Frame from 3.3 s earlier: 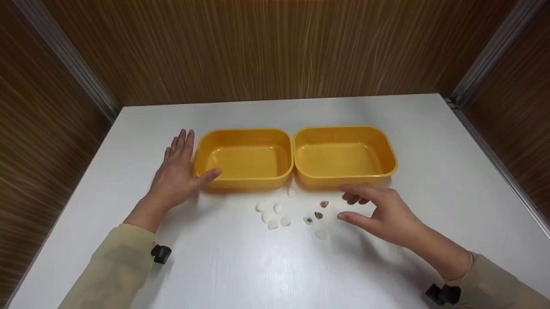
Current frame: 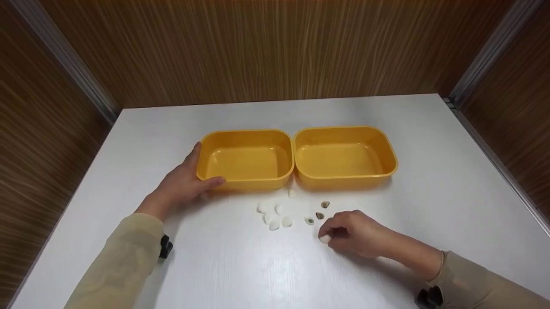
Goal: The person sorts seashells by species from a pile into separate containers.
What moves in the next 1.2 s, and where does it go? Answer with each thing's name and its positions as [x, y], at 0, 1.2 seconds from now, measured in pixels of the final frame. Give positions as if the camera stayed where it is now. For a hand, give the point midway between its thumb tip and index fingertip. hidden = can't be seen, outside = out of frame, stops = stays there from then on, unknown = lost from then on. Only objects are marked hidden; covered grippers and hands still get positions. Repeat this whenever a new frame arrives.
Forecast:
small white seashell: [325, 239] [305, 190]
right hand: [330, 238] [309, 191]

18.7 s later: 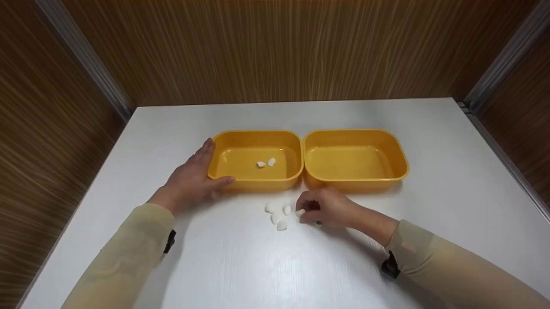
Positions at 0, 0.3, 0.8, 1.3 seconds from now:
small white seashell: [301, 212] [300, 213] [295, 213] [284, 173]
right hand: [304, 215] [305, 214] [301, 213] [289, 174]

